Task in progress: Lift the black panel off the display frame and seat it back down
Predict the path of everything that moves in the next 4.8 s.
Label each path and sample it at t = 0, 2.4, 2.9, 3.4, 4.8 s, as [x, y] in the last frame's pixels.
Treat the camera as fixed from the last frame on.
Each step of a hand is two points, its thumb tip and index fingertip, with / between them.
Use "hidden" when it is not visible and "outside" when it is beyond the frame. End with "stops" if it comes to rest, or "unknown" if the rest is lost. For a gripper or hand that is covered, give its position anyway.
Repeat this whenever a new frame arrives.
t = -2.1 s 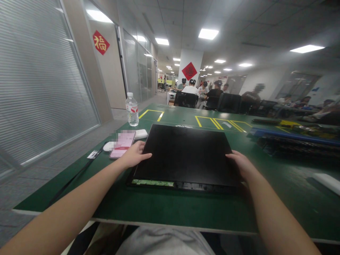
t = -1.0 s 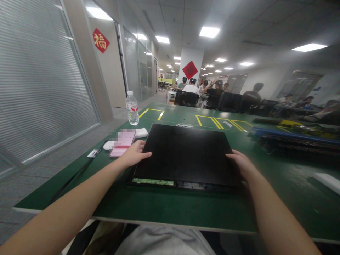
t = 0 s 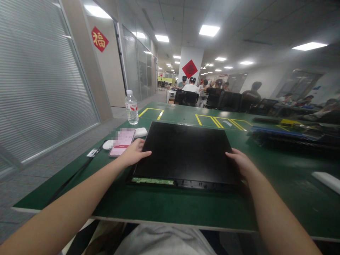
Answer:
left hand: [154, 154]/[147, 144] [152, 156]/[149, 150] stops

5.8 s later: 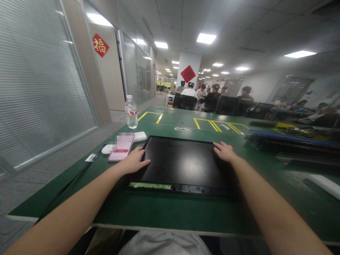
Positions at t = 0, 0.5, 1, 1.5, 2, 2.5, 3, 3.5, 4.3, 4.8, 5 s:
black flat display panel: [183, 161] [183, 161] [184, 161] [184, 158] [184, 158] [185, 158] [184, 159] [184, 156] [189, 146] [210, 145] [222, 145]
left hand: [150, 161]/[148, 156] [150, 161]/[147, 155] [146, 157]/[148, 151] [146, 152]/[149, 144] [150, 150]/[146, 143] [152, 155]/[150, 147] [152, 155]/[151, 147] [152, 151]/[152, 143] [140, 139]/[144, 135] [150, 145]/[154, 142] [155, 160]/[154, 145]
right hand: [215, 148]/[214, 144] [219, 147]/[220, 143] [224, 166]/[221, 162] [226, 167]/[221, 161] [226, 165]/[221, 161] [226, 165]/[221, 162] [227, 166]/[221, 162] [223, 166]/[221, 162] [234, 144]/[231, 142] unknown

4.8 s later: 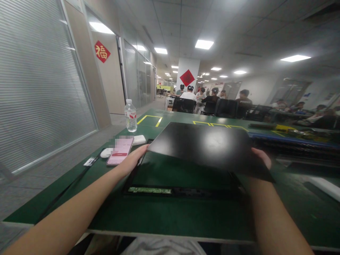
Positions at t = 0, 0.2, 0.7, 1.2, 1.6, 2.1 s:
black flat display panel: [208, 147] [221, 148] [245, 149] [236, 148] [234, 149] [232, 149]
left hand: [148, 148]/[153, 146] [154, 163]/[153, 149] [154, 168]/[156, 159] [154, 169]/[157, 160] stops

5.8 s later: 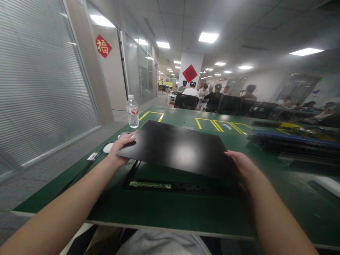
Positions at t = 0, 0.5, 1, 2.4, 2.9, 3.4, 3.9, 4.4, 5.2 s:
black flat display panel: [179, 146] [175, 146] [179, 150] [183, 155] stops
left hand: [137, 139]/[142, 130] [139, 141]/[141, 132] [144, 144]/[148, 134] [149, 148]/[151, 142] [150, 151]/[152, 143] [151, 152]/[153, 142] [150, 151]/[150, 139] stops
right hand: [224, 154]/[219, 151] [227, 153]/[225, 150] [229, 153]/[227, 153] [230, 158]/[228, 160] stops

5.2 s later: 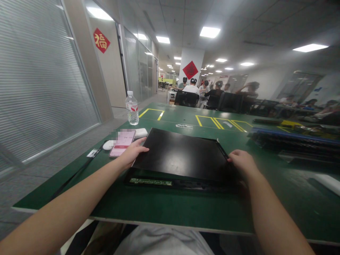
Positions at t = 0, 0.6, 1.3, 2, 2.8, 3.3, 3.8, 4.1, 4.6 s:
left hand: [149, 150]/[149, 138] [149, 151]/[149, 138] [150, 151]/[149, 138] [150, 151]/[151, 139] [151, 145]/[153, 137] [151, 150]/[151, 144] [150, 153]/[151, 150] stops

